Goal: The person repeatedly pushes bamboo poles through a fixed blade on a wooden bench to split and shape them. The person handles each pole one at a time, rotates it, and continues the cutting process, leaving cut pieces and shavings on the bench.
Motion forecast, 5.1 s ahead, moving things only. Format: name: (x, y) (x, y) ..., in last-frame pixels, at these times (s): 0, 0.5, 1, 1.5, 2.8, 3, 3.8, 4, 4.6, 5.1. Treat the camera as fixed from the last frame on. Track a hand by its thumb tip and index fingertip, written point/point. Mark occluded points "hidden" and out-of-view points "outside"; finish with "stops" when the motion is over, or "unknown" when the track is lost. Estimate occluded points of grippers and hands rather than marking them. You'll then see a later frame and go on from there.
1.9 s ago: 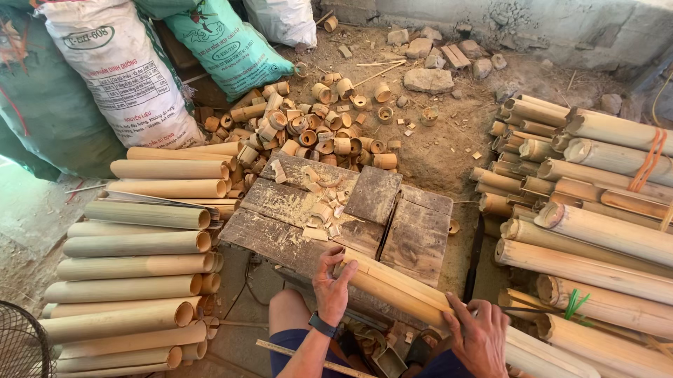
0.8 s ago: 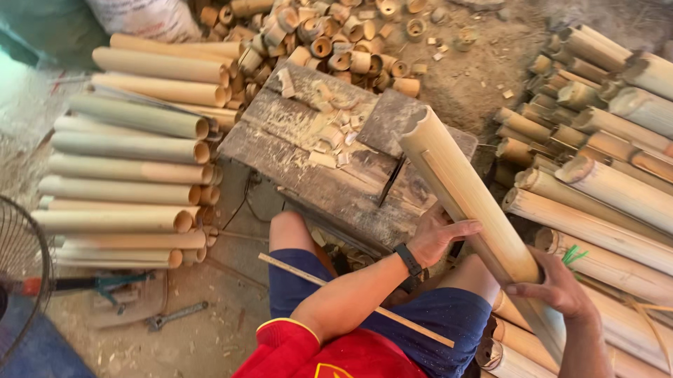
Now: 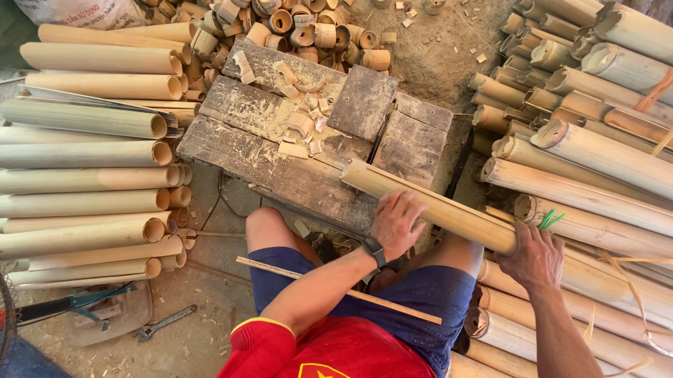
pale bamboo pole: (473, 225) (483, 215) (484, 206) (484, 203) (495, 199) (502, 197) (348, 153) (167, 176) (80, 186) hidden
thin bamboo measuring stick: (473, 218) (482, 206) hidden hidden hidden hidden (503, 153) (468, 175) (504, 241) (529, 312)
left hand: (423, 229)/(420, 206) (417, 207)/(436, 183) (423, 199)/(436, 174) (430, 213)/(438, 168) (428, 197)/(444, 165) (432, 198)/(440, 159) (290, 256)/(273, 220) (238, 232)/(211, 215) (245, 170)/(208, 158) (472, 205)/(468, 191)
right hand: (495, 257)/(515, 225) (507, 253)/(521, 217) (503, 244)/(529, 214) (506, 247)/(533, 213) (518, 208)/(533, 211) (518, 195)/(534, 205) (530, 226)/(539, 234) (494, 219)/(503, 227) (521, 291)/(527, 307) (533, 335)/(531, 345)

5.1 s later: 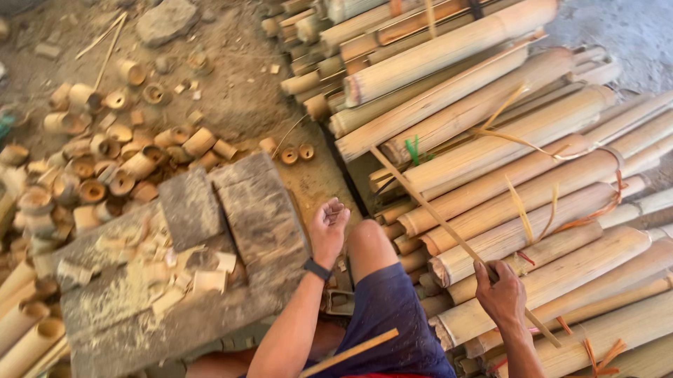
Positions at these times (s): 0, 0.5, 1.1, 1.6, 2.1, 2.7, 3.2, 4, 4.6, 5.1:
cracked bamboo pole: (436, 100) (430, 103) (441, 116) (445, 153) (373, 284) (370, 280) (378, 258) (244, 204) (288, 311) (350, 271)
thin bamboo measuring stick: (463, 245) (455, 260) (472, 278) (466, 262) (370, 265) (365, 265) (411, 200) (322, 271) (351, 261) outside
left hand: (345, 211)/(336, 200) (340, 139)/(316, 143) (373, 152)/(345, 148) (374, 230)/(364, 201) (244, 345)/(241, 330) (241, 357)/(237, 344) (328, 332)/(313, 282) (200, 253)/(235, 216) outside/(155, 314) (286, 339)/(247, 289)
right hand: (478, 263)/(486, 269) (491, 302)/(498, 308) (488, 301)/(495, 306) (499, 295)/(504, 279) (401, 280)/(393, 262) (399, 278)/(399, 268) (449, 283)/(457, 282) (383, 325)/(375, 251) (393, 220)/(390, 217) (234, 318)/(202, 320)

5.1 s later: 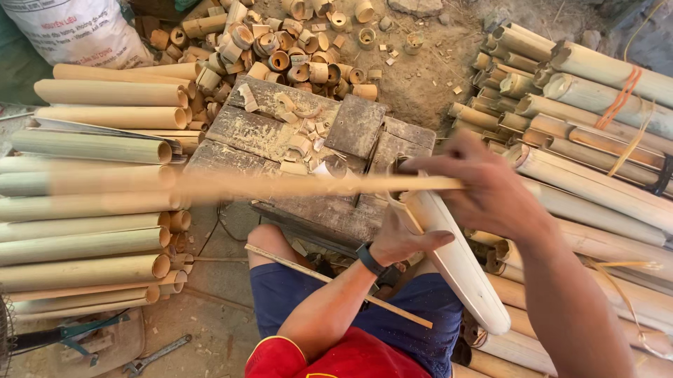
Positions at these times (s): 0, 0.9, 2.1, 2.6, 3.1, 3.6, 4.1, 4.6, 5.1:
cracked bamboo pole: (452, 252) (418, 253) (383, 243) (386, 254) (403, 258) (394, 256) (404, 256) (465, 228) (481, 236)
thin bamboo measuring stick: (284, 185) (435, 191) (397, 329) (397, 308) (413, 258) (410, 256) (407, 259) (474, 238) (492, 249)
left hand: (446, 238)/(432, 189) (339, 202)/(330, 190) (283, 191)/(280, 189) (270, 213)/(276, 208) (295, 221)/(299, 206) (288, 226)/(294, 213) (308, 219)/(313, 201) (346, 170)/(345, 146) (344, 181)/(343, 178)
right hand: (443, 192)/(424, 176) (473, 225)/(476, 208) (400, 336)/(402, 329) (459, 324)/(455, 307) (444, 270)/(443, 256) (433, 264)/(435, 247) (446, 304)/(448, 250) (496, 297)/(517, 265) (497, 313)/(531, 284)

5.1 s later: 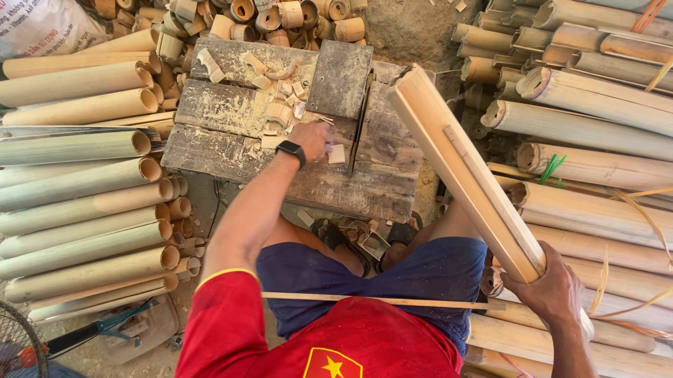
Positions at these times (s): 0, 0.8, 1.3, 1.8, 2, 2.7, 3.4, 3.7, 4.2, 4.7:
cracked bamboo pole: (484, 194) (462, 185) (465, 175) (461, 159) (463, 155) (464, 159) (465, 166) (463, 165) (466, 153) (469, 151)
thin bamboo measuring stick: (496, 208) (463, 185) (466, 170) (471, 145) (470, 140) (485, 131) (480, 138) (477, 148) (476, 140) (478, 136)
left hand: (326, 149)/(325, 145) (413, 202)/(420, 179) (419, 187)/(422, 161) (410, 155)/(422, 135) (411, 158)/(421, 131) (418, 177)/(423, 130) (422, 174)/(424, 136) (416, 162)/(421, 138) (416, 151)/(433, 130) (413, 146)/(422, 127)
right hand: (502, 277)/(540, 243) (497, 219)/(505, 173) (503, 209)/(507, 165) (504, 189)/(521, 150) (506, 188)/(524, 150) (517, 199)/(540, 154) (536, 197)/(548, 150) (533, 203)/(543, 161) (527, 190)/(545, 153) (515, 188)/(546, 150)

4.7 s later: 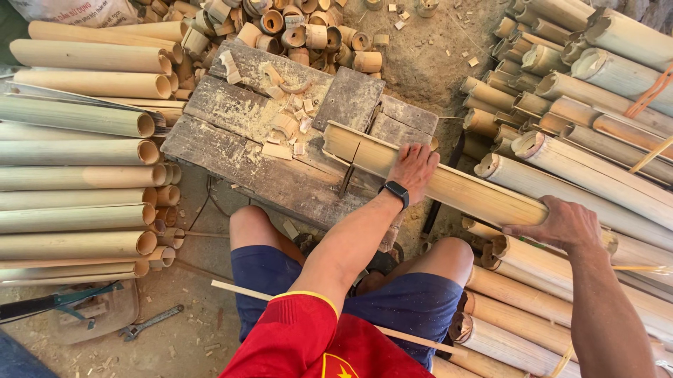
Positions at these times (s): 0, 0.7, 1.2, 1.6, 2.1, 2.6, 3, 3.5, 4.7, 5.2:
cracked bamboo pole: (468, 192) (469, 196) (467, 200) (465, 203) (473, 212) (418, 251) (413, 247) (412, 244) (401, 240) (410, 242)
thin bamboo measuring stick: (478, 181) (477, 181) (475, 183) (472, 185) (452, 206) (429, 230) (421, 226) (434, 228) (408, 237) (415, 250)
short bamboo end piece: hidden hidden hidden hidden hidden (290, 218) (262, 203) (284, 192) hidden hidden
left hand: (416, 177)/(429, 161) (416, 189)/(430, 161) (412, 214)/(430, 162) (416, 216)/(436, 171) (411, 224)/(431, 180) (299, 212)/(278, 194) (272, 197)/(256, 197) (267, 172)/(290, 176) (297, 200)/(289, 191) (296, 215)/(284, 206)
right hand: (506, 237)/(539, 207) (509, 235)/(541, 202) (508, 228)/(539, 202) (507, 221)/(539, 201) (508, 239)/(532, 209) (467, 285)/(504, 256) (450, 287)/(486, 261) (450, 294)/(486, 264) (435, 264)/(439, 246) (434, 263)/(405, 251)

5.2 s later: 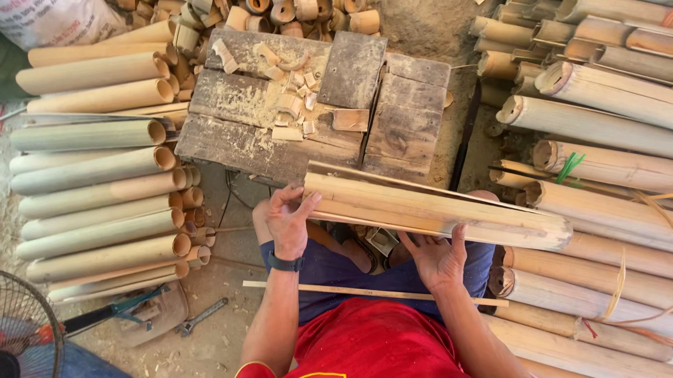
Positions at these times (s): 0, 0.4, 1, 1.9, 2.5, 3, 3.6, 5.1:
cracked bamboo pole: (436, 210) (452, 212) (453, 206) (454, 198) (475, 187) (476, 178) (476, 169) (475, 165)
thin bamboo measuring stick: (442, 217) (456, 219) (455, 210) (454, 196) (481, 184) (482, 168) (481, 152) (493, 149)
left hand: (316, 200)/(302, 193) (338, 209)/(324, 202) (342, 125)/(344, 117) (418, 164)/(413, 156) (444, 204)/(432, 193) (431, 185)/(438, 159) (432, 176)/(441, 144) (443, 179)/(444, 137)
right hand: (464, 228)/(431, 221) (470, 219)/(460, 210) unknown

